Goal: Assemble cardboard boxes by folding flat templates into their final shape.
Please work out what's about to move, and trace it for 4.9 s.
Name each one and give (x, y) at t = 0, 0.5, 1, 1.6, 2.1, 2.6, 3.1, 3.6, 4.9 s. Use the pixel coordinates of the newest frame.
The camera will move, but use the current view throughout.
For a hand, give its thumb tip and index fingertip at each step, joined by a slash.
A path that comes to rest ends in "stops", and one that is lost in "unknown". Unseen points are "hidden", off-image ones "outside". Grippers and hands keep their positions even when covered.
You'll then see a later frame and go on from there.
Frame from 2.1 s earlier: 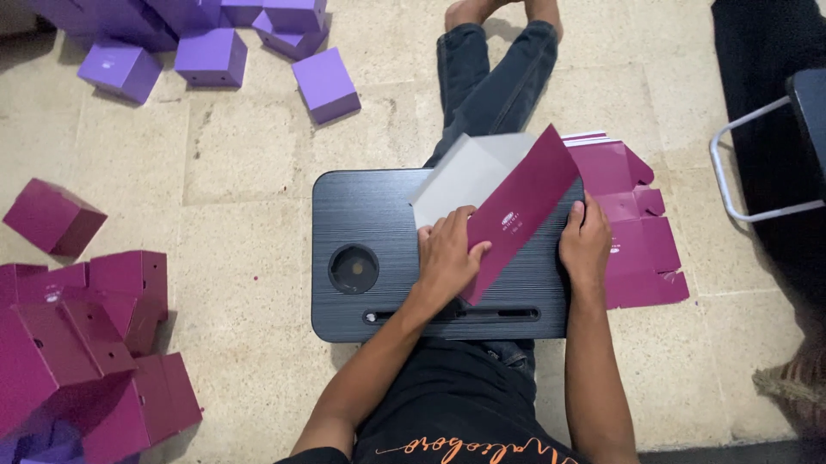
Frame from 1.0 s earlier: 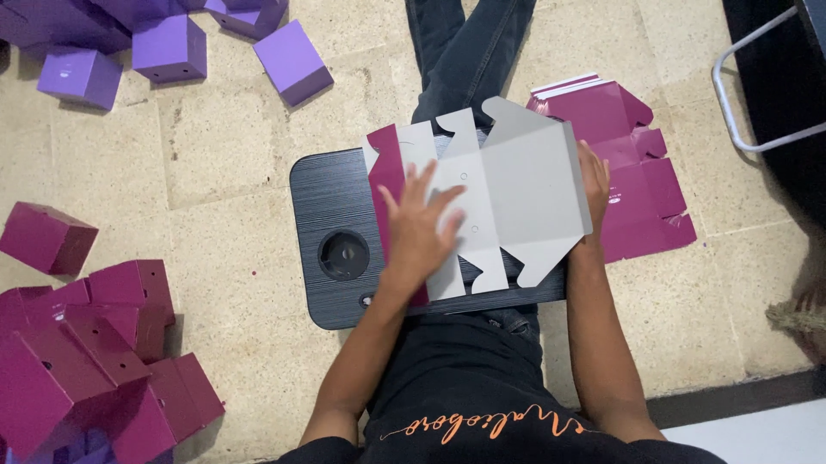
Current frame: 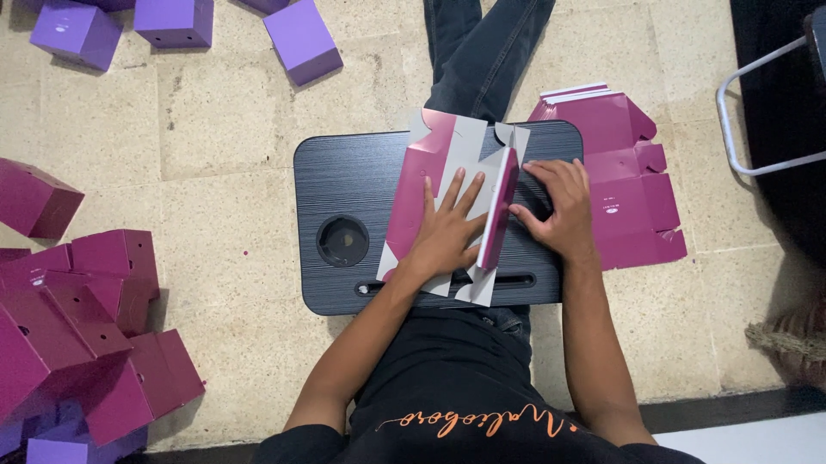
left hand: (491, 247)/(503, 210) (426, 186)/(441, 162) (473, 226)/(465, 179) (486, 250)/(466, 178) (486, 250)/(466, 177) (485, 251)/(465, 178) (485, 251)/(466, 177) (485, 250)/(464, 177) (415, 223)/(427, 182)
right hand: (506, 207)/(523, 168) (502, 208)/(516, 178) (501, 207)/(514, 183) (488, 261)/(503, 201) (493, 248)/(515, 196) (505, 214)/(526, 173) (517, 175)/(531, 133) (510, 192)/(514, 154) (479, 215)/(498, 163)

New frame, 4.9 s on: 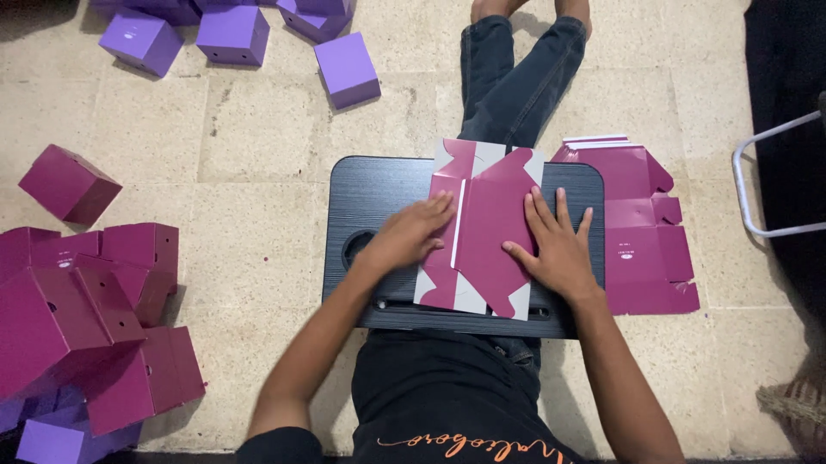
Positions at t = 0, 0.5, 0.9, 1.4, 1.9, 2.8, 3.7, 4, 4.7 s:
magenta and white cardboard box template: (480, 228) (482, 221) (483, 231) (483, 245) (485, 247) (485, 248) (486, 248) (487, 248) (481, 204)
left hand: (441, 246)/(457, 209) (450, 248)/(446, 189) (443, 247)/(440, 223) (432, 289)/(440, 237) (432, 296)/(457, 207) (434, 298)/(460, 206) (433, 299)/(460, 205) (433, 298)/(459, 205) (429, 247)/(447, 210)
right hand: (504, 245)/(526, 198) (498, 228)/(527, 198) (513, 268)/(515, 235) (521, 302)/(518, 252) (523, 305)/(515, 216) (515, 310)/(519, 210) (515, 309)/(517, 214) (514, 308)/(518, 214) (520, 248)/(532, 214)

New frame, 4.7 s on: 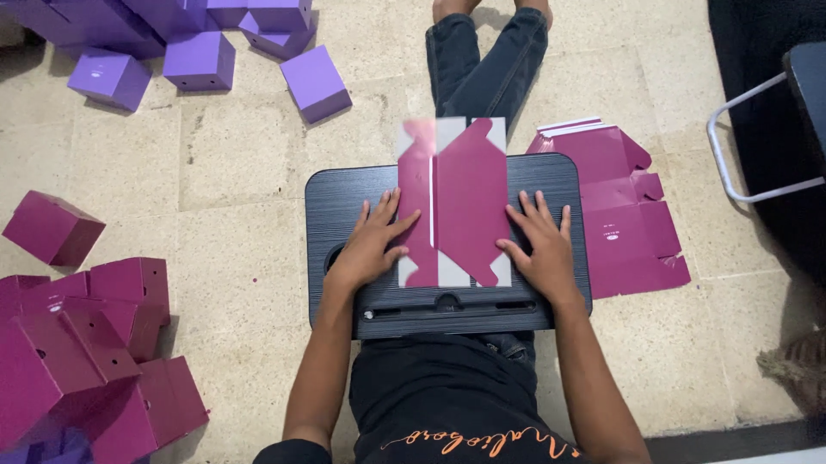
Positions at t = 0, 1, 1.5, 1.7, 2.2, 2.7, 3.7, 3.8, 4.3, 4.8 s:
magenta and white cardboard box template: (453, 202) (453, 151) (511, 176) (506, 173) (506, 169) (505, 164) (507, 169) (508, 170) stops
left hand: (406, 251)/(421, 213) (455, 206)/(468, 158) (432, 220)/(435, 244) (396, 233)/(412, 244) (512, 304)/(500, 232) (474, 267)/(474, 260) (464, 262)/(473, 233) (462, 264)/(473, 235) (457, 272)/(469, 239) (461, 276)/(470, 241)
right hand: (496, 242)/(505, 207) (489, 249)/(502, 209) (509, 245)/(513, 228) (512, 251)/(514, 233) (500, 261)/(507, 252) (493, 255)/(499, 247) (470, 275)/(466, 265) (466, 277)/(463, 268) (464, 278)/(461, 273) (476, 264)/(474, 260)

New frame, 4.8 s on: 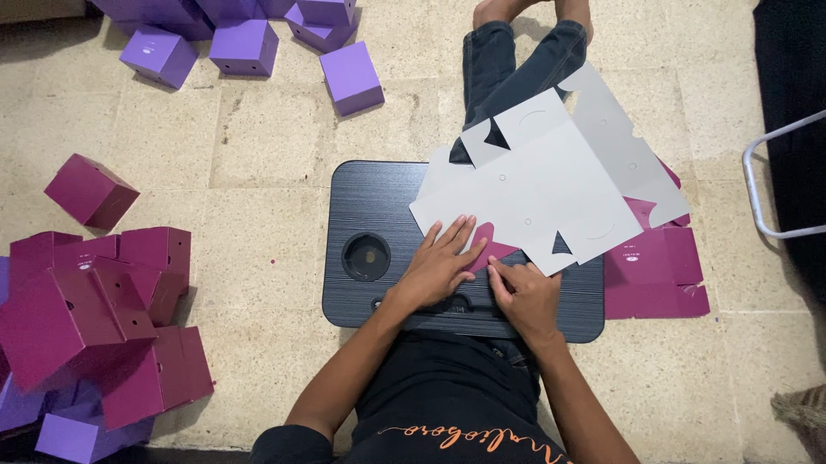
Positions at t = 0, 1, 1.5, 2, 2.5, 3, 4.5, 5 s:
right hand: (492, 267)/(490, 264) (485, 270)/(485, 265) (481, 274)/(482, 272) (497, 264)/(495, 263) (496, 265)/(497, 263) (494, 270)/(494, 265) (513, 258)/(515, 252) (510, 260)/(512, 254)

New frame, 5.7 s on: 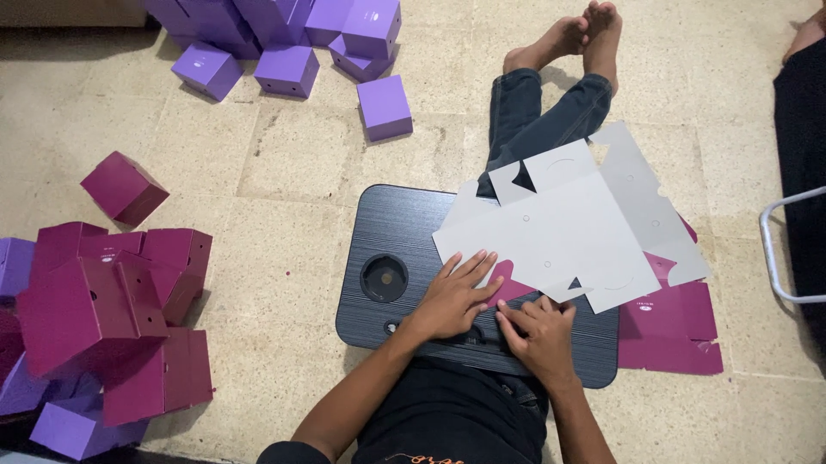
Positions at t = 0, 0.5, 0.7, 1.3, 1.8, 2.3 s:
right hand: (499, 313)/(498, 308) (497, 313)/(495, 306) (500, 312)/(497, 309) (502, 313)/(503, 316) (517, 304)/(515, 300) (518, 301)/(516, 299)

